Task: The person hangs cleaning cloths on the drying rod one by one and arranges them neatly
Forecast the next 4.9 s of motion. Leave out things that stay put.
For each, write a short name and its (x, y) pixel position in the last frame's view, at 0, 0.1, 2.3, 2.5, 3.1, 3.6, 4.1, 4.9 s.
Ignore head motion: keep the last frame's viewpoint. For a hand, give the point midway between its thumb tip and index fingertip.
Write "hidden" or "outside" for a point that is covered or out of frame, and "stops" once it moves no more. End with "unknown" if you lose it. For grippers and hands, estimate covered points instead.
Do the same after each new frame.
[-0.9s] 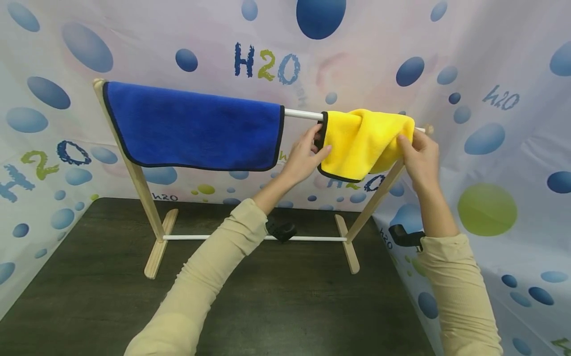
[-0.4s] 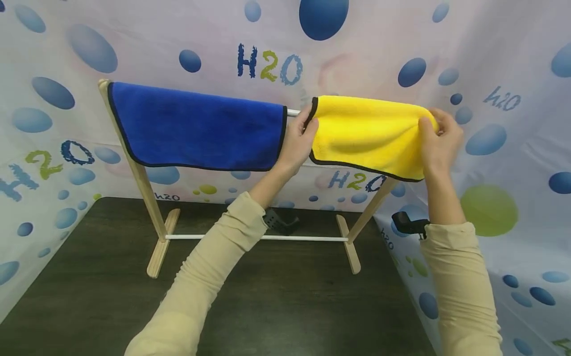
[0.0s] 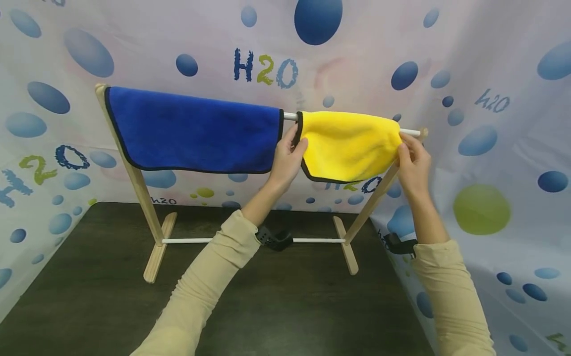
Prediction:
yellow cleaning cloth with black trim: (349, 145) (350, 145) (358, 156) (363, 142) (353, 148) (352, 150) (352, 149) hidden
left hand: (307, 129) (309, 130) (313, 126) (306, 116) (297, 118) (290, 126) (292, 128) unknown
right hand: (400, 137) (401, 139) (419, 129) (426, 112) (421, 138) (420, 137) (421, 142) unknown

